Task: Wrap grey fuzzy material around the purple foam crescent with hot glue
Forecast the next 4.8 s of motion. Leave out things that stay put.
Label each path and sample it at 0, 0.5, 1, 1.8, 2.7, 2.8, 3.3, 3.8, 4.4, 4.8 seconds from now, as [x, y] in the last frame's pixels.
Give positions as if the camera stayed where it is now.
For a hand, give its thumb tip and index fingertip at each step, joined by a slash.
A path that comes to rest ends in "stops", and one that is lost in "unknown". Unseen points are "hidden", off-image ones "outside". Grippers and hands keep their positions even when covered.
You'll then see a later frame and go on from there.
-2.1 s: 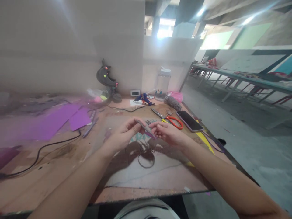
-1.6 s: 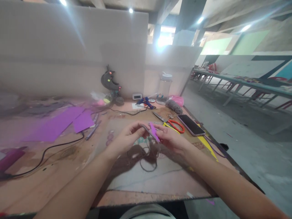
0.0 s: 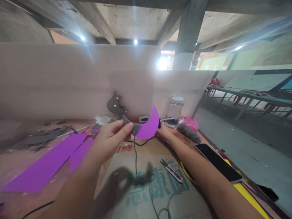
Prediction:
purple foam crescent with grey wrapped tip: [148, 129] [151, 130] [153, 133] [153, 134] [153, 134] [153, 134] [153, 134] [152, 135] [151, 139] [153, 140]
blue hot glue gun: [159, 124] [181, 115] [183, 140] hidden [180, 147] [180, 147] [181, 145] [180, 143] [182, 140] [186, 131]
grey yarn strand: [148, 189] [148, 190] [151, 191] [150, 196] stops
left hand: [133, 123]/[129, 135] [135, 123]/[132, 138] [140, 126]/[135, 138] [143, 127]/[140, 138] [143, 127]/[140, 138] [142, 127]/[139, 139] [142, 127]/[140, 139] [142, 128]/[140, 139] [143, 129]/[137, 141] [141, 129]/[137, 141]
right hand: [154, 126]/[154, 125] [173, 121]/[171, 119] [175, 149]/[173, 147] unknown

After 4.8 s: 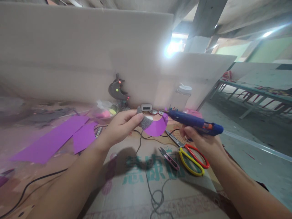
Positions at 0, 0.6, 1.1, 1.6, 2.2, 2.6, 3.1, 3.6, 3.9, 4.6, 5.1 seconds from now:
purple foam crescent with grey wrapped tip: [155, 128] [146, 111] [146, 111] [160, 118] [162, 130] [162, 138] [161, 154] [164, 159] [168, 150] [170, 152] [165, 121]
blue hot glue gun: [193, 122] [168, 120] [165, 119] [158, 117] stops
grey yarn strand: [148, 181] [139, 180] [137, 171] [148, 177] [154, 187] [164, 186] [163, 188] [163, 196] [163, 193] [163, 194] [164, 186]
left hand: [143, 115]/[138, 127] [125, 101]/[121, 117] [126, 101]/[124, 116] [144, 112]/[138, 125] [154, 125]/[146, 134] [151, 126]/[142, 135] [148, 133]/[140, 142] [148, 135]/[139, 144] [151, 133]/[145, 142] [153, 136]/[147, 144] [148, 117]/[141, 129]
right hand: [183, 126]/[182, 131] [165, 123]/[166, 118] [152, 114]/[152, 112] [152, 134]/[142, 129] [162, 140]/[162, 142] [171, 127]/[170, 130] [175, 127]/[173, 130] [172, 125]/[168, 124] [166, 132]/[158, 122] [161, 137]/[162, 137] [176, 118]/[169, 125]

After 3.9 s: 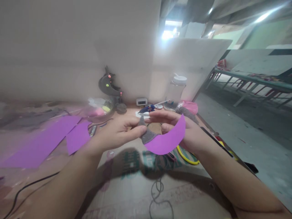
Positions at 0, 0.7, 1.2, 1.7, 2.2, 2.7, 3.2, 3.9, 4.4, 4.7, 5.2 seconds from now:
purple foam crescent with grey wrapped tip: [163, 144] [165, 145] [159, 114] [160, 116] [160, 115] [161, 113] [163, 114] [150, 137] [151, 142] [152, 141] [154, 143]
grey yarn strand: [158, 187] [158, 188] [159, 179] [160, 181] [160, 181] [160, 183] [160, 184] [160, 191] [157, 185] stops
left hand: [145, 128]/[139, 137] [146, 131]/[141, 139] [140, 112]/[135, 124] [153, 127]/[153, 127] [155, 125]/[155, 128] [150, 118]/[146, 118] [147, 112]/[147, 120] [140, 147]/[141, 145] [143, 151]/[140, 154] [143, 151]/[141, 153] [145, 153]/[143, 156]
right hand: [160, 125]/[151, 115] [155, 130]/[157, 131] [170, 110]/[163, 118] [162, 118]/[162, 125] [161, 119]/[159, 124] [164, 118]/[162, 126] [160, 119]/[159, 122] [151, 144]/[150, 147] [149, 145]/[149, 146] [146, 147]/[146, 146] [146, 152]/[150, 154]

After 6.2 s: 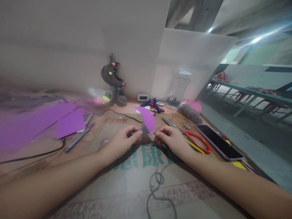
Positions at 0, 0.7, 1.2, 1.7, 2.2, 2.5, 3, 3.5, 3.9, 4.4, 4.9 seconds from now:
purple foam crescent with grey wrapped tip: [148, 121] [145, 123] [146, 122] [146, 123] stops
pink thread snips: [170, 140] [170, 140] [163, 139] [168, 138] [178, 136] [156, 143] [154, 136] stops
left hand: [143, 132]/[140, 139] [144, 136]/[145, 140] [144, 134]/[142, 141] [143, 135]/[142, 141] [144, 135]/[142, 142] [144, 136]/[143, 140] [146, 141]/[147, 142] [147, 141]/[149, 142] [147, 142]/[149, 143] stops
right hand: [153, 133]/[155, 136] [164, 121]/[160, 123] [170, 140]/[167, 140] unknown

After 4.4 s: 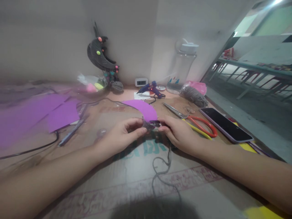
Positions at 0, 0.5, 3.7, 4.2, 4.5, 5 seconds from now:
purple foam crescent with grey wrapped tip: [147, 112] [146, 112] [142, 105] [141, 106] [144, 107] [148, 107]
left hand: [147, 129]/[149, 129] [147, 129]/[148, 132] [145, 119]/[141, 123] [142, 118]/[140, 121] [142, 119]/[142, 122] [142, 122]/[145, 122]

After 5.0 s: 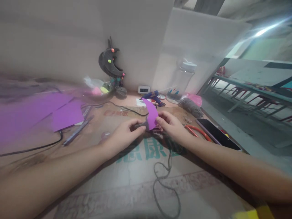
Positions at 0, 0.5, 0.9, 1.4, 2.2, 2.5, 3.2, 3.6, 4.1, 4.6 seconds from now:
purple foam crescent with grey wrapped tip: [151, 115] [150, 117] [144, 115] [144, 114] [145, 118] stops
pink thread snips: [158, 129] [158, 129] [151, 132] [161, 129] [156, 128] stops
left hand: [146, 128]/[148, 128] [148, 130]/[149, 135] [146, 126]/[143, 132] [147, 127]/[146, 132] [149, 134]/[149, 139] [150, 134]/[148, 139] [150, 134]/[147, 141] [149, 132]/[146, 137] stops
right hand: [155, 117]/[155, 118] [158, 127]/[155, 125] [155, 134]/[151, 132] [161, 134]/[153, 125] [157, 131]/[154, 127] stops

